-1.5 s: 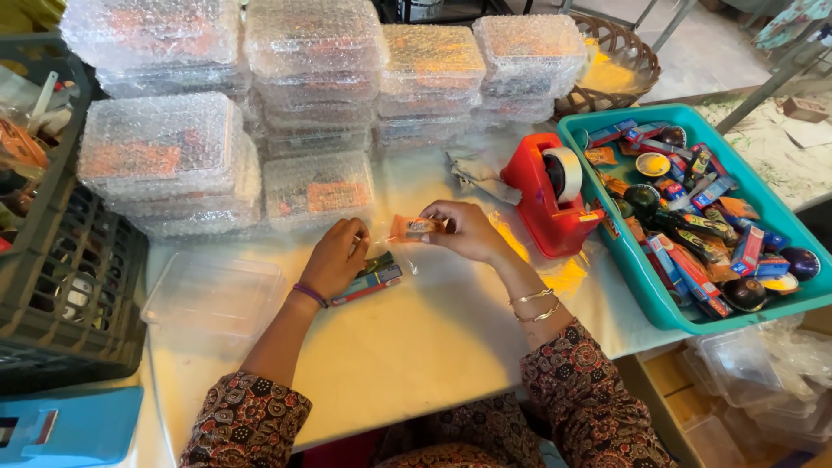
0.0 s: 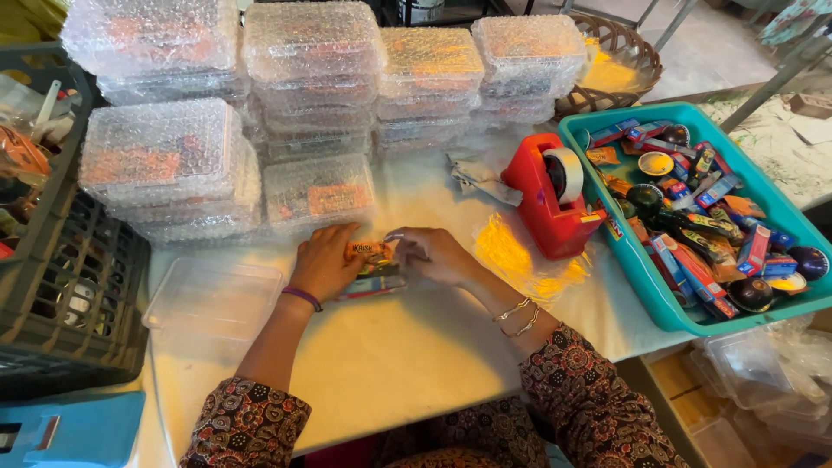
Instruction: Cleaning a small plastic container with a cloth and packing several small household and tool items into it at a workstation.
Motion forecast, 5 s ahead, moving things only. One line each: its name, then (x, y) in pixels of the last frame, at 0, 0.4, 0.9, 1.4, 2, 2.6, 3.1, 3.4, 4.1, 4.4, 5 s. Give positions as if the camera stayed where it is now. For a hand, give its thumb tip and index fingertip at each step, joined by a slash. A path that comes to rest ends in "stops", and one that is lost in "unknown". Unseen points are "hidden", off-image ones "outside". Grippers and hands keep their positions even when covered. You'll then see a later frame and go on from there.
small orange sachet: (368, 251) (381, 252) (379, 243) (379, 249) (377, 257) (378, 253) (381, 268) (375, 269) (385, 261) (392, 241) (397, 232)
clear pouch of small toiletry packs: (372, 276) (404, 265) (399, 251) (404, 246) (401, 247) (403, 256) (395, 278) (393, 281) (405, 273) (413, 264) (415, 247)
left hand: (363, 259)/(355, 225) (383, 253)/(378, 231) (373, 236)/(373, 228) (362, 225)/(365, 229) (364, 227)/(365, 218) (376, 241)/(378, 237) (385, 251)/(382, 258) (378, 242)/(379, 222) (374, 244)/(382, 240) (390, 252)/(388, 255) (226, 367)/(222, 270)
right hand: (405, 263)/(390, 242) (414, 231)/(415, 206) (416, 236)/(426, 175) (419, 234)/(417, 219) (428, 225)/(415, 223) (419, 235)/(424, 222) (402, 264)/(392, 226) (401, 265)/(388, 239) (409, 252)/(407, 242) (415, 239)/(417, 234) (421, 227)/(424, 224)

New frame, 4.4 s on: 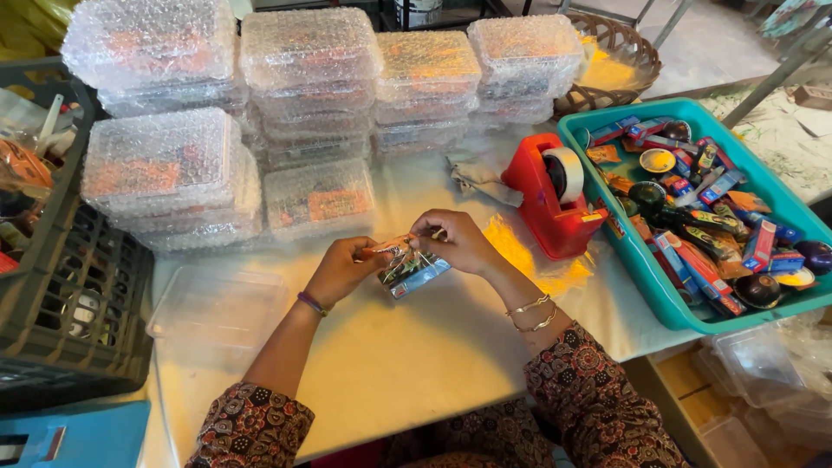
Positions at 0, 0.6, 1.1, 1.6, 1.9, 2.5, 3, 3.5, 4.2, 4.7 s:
small orange sachet: (391, 246) (396, 236) (412, 216) (428, 203) (416, 288) (391, 274) (369, 252) (366, 276) (389, 262) (407, 239)
clear pouch of small toiletry packs: (412, 268) (414, 251) (427, 232) (442, 223) (438, 297) (413, 290) (380, 260) (374, 289) (399, 276) (415, 251)
clear plastic container with lid: (218, 309) (227, 312) (323, 275) (380, 276) (398, 256) (390, 255) (380, 265) (376, 273) (399, 265) (414, 248)
left hand: (389, 256)/(387, 259) (228, 373)/(224, 276) (357, 302)/(336, 264) (358, 316)/(355, 253) (379, 267)/(365, 230) (352, 230)/(350, 229) (332, 226)/(332, 237) (330, 221)/(325, 210) (370, 252)/(375, 238) (396, 294)/(413, 251)
right hand: (414, 243)/(415, 238) (420, 231)/(422, 228) (437, 212)/(440, 210) (456, 200)/(458, 200) (442, 262)/(439, 258) (422, 265)/(422, 261) (407, 250)/(403, 245) (397, 279)/(397, 275) (472, 239)/(450, 235) (450, 289)/(421, 223)

